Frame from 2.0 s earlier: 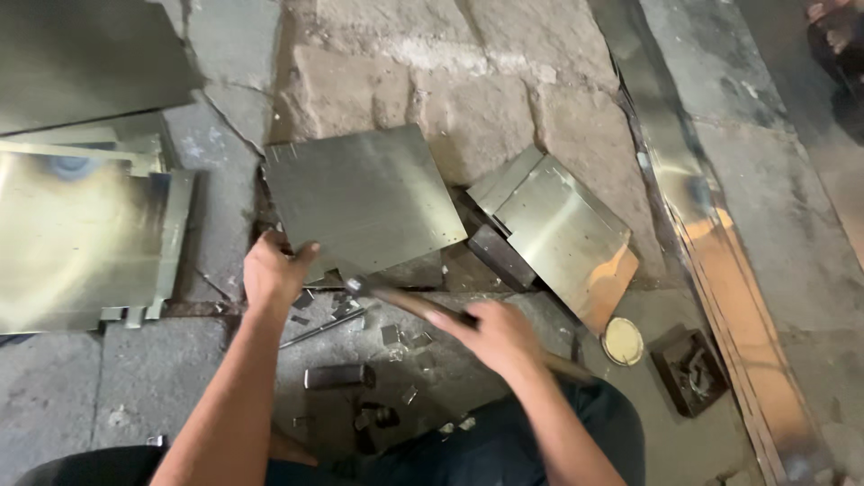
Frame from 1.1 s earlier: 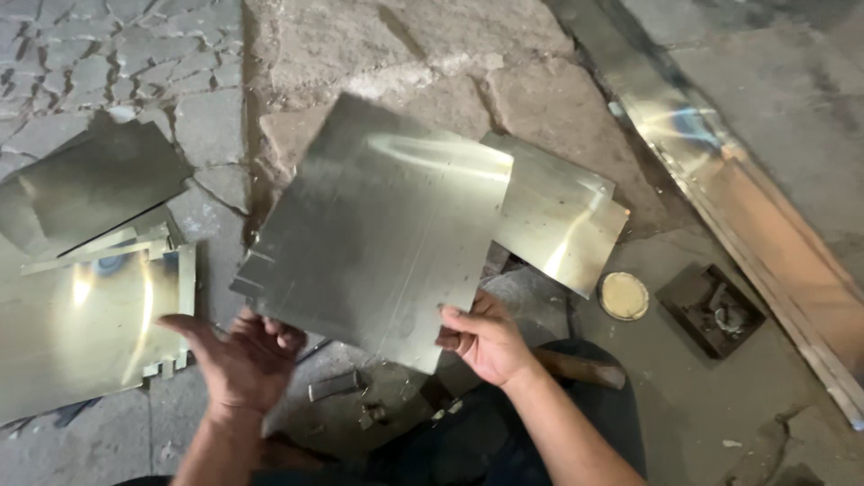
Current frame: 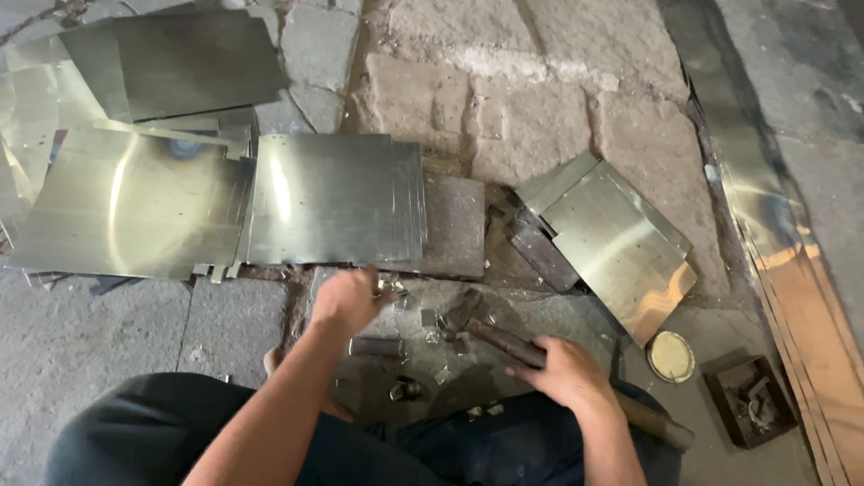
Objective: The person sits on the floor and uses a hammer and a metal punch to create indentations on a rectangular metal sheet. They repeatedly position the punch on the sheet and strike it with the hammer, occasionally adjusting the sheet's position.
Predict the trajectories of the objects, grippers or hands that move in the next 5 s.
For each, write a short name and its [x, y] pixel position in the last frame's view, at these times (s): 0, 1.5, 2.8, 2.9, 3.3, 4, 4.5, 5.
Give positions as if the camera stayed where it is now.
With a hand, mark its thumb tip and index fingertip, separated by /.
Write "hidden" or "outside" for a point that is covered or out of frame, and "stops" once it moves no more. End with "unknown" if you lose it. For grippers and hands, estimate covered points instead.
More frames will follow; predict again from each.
ball-peen hammer with wooden handle: [553, 364] [567, 364] [572, 366] [574, 364] [542, 233] [523, 243] [504, 336] [504, 327]
thick cylindrical steel punch: [377, 347] [418, 228] [414, 228] [413, 227] [413, 234] [425, 233] [410, 225] [412, 224]
left hand: [390, 293]/[363, 285] [425, 240]/[418, 223] [428, 239]/[423, 230] [428, 239]/[424, 229] [426, 247]/[421, 236] [434, 244]/[421, 234] [425, 238]/[420, 223] [425, 240]/[419, 227]
right hand: [505, 369]/[531, 340] [517, 360]/[537, 338] [556, 381]/[578, 365] [551, 373]/[569, 371] [536, 308]/[512, 319] [520, 302]/[501, 319] [504, 327]/[497, 359] [506, 322]/[494, 352]

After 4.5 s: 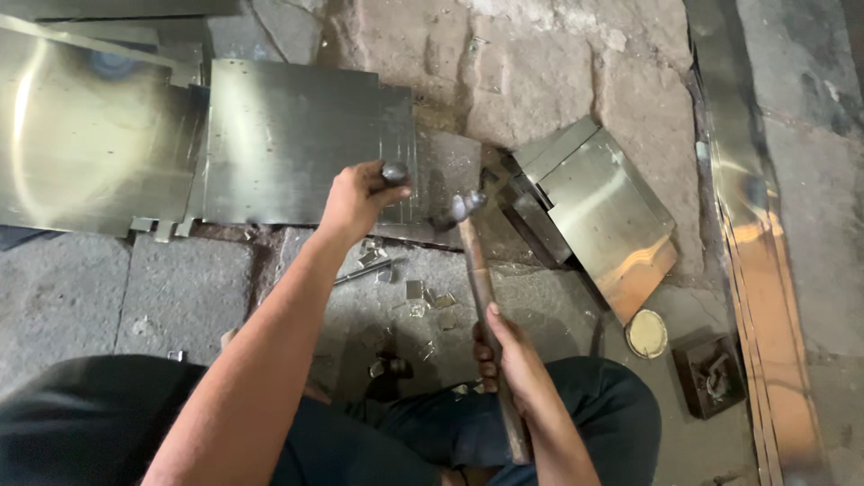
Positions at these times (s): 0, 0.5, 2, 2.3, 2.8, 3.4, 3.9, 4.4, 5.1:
ball-peen hammer with wooden handle: [486, 311] [491, 302] [574, 245] [457, 245] [457, 246] [445, 247] [440, 259] [531, 305] [504, 305]
rectangular notched metal sheet: [306, 146] [306, 146] [306, 146] [306, 146] [306, 146] [306, 146] [306, 146] [298, 138] [190, 45]
thick cylindrical steel punch: [390, 177] [393, 176] [357, 342] stops
left hand: [406, 193]/[400, 175] [406, 196]/[398, 179] [375, 207]/[324, 112] [373, 199]/[349, 130] [369, 196]/[353, 137] [366, 195]/[353, 134] [367, 196]/[350, 131] [297, 181]/[262, 187] [149, 102]/[119, 105]
right hand: [493, 304]/[480, 336] [500, 301]/[481, 331] [589, 274]/[547, 297] [460, 245]/[470, 273] [451, 246]/[467, 280] [442, 249]/[454, 281] [436, 261]/[448, 282] [502, 292]/[529, 295] [475, 289]/[494, 269]

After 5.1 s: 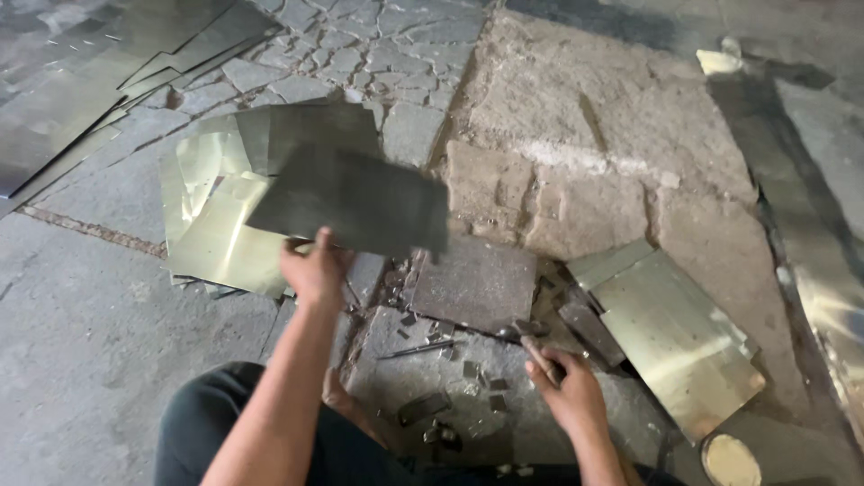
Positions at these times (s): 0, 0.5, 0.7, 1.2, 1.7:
ball-peen hammer with wooden handle: [560, 386] [585, 420] [592, 418] [588, 401] [588, 401]
rectangular notched metal sheet: [351, 203] [293, 235] stops
left hand: [327, 231]/[313, 234] [409, 300]/[401, 277] [453, 352]/[454, 291] [399, 268]/[421, 248] [407, 270]/[424, 242]
right hand: [530, 367]/[550, 353] [526, 370]/[549, 357] [523, 360]/[553, 338] [604, 352]/[565, 288] [609, 357]/[569, 288]

